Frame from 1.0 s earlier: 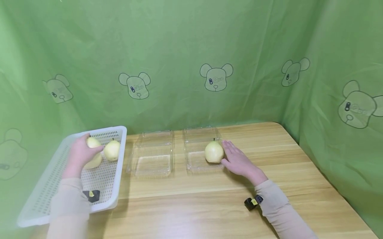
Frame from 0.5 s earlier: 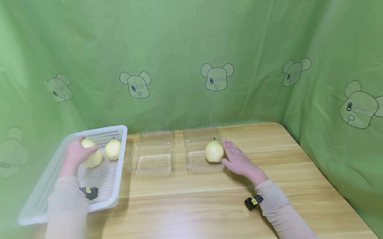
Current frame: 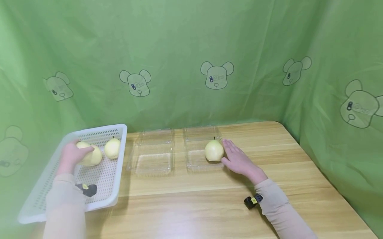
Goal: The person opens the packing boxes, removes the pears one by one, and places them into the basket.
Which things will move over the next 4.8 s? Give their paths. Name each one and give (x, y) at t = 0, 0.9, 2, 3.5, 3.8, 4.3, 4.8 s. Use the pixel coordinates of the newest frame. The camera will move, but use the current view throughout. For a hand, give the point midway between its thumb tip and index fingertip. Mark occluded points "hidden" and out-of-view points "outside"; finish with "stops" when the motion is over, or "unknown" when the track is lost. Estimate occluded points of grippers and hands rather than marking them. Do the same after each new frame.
yellow pear: (83, 151) (80, 157) (84, 164) (87, 167) stops
left hand: (96, 143) (96, 148) (99, 155) (99, 154) (99, 153) (99, 153) (95, 150)

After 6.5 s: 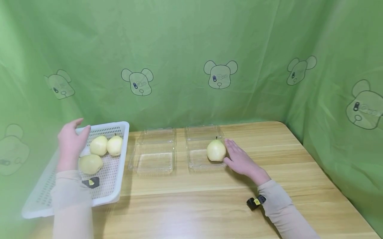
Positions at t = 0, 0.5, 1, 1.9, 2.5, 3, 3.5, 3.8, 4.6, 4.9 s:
left hand: (97, 120) (110, 117) (127, 118) (139, 115) (163, 117) (179, 120) (190, 123) (196, 125) (215, 137) (218, 139)

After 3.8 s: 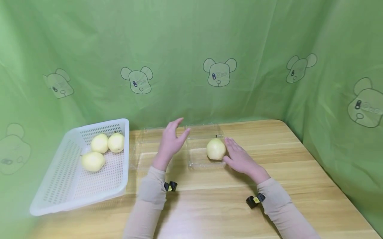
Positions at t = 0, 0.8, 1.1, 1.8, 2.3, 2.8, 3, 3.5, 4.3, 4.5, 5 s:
left hand: (196, 123) (215, 135) (217, 137) (223, 141) (224, 142) (225, 142) (226, 143) (226, 145) (226, 146) stops

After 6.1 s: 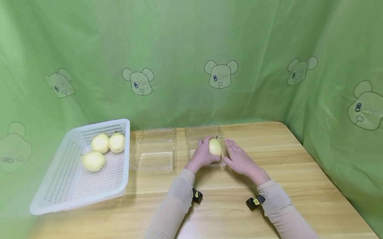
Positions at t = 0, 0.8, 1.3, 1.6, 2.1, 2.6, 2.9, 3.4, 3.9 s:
yellow pear: (214, 148) (212, 144) (208, 143) (204, 141) (198, 138) (189, 136) (183, 134) (169, 133) (152, 133)
left hand: (226, 147) (223, 142) (220, 140) (216, 138) (211, 137) (202, 135) (196, 133) (182, 131) (165, 131)

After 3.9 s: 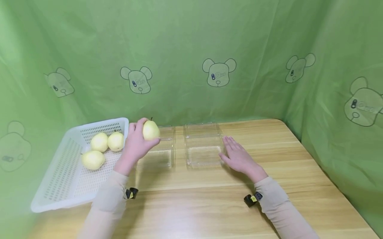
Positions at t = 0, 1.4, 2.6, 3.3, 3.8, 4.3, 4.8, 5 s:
yellow pear: (150, 131) (126, 130) (111, 128) (101, 129) (100, 128) (105, 132) (108, 137) (109, 140)
left hand: (163, 129) (140, 128) (124, 125) (114, 123) (113, 123) (117, 127) (121, 132) (122, 135)

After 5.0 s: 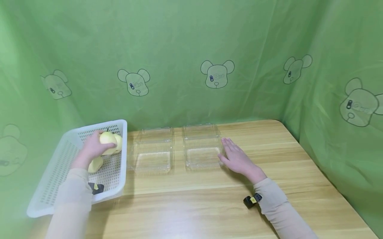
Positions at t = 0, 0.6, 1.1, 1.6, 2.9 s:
yellow pear: (107, 143) (108, 149) (109, 153) (110, 157) (111, 160)
left hand: (120, 137) (123, 144) (125, 149) (125, 154) (124, 156)

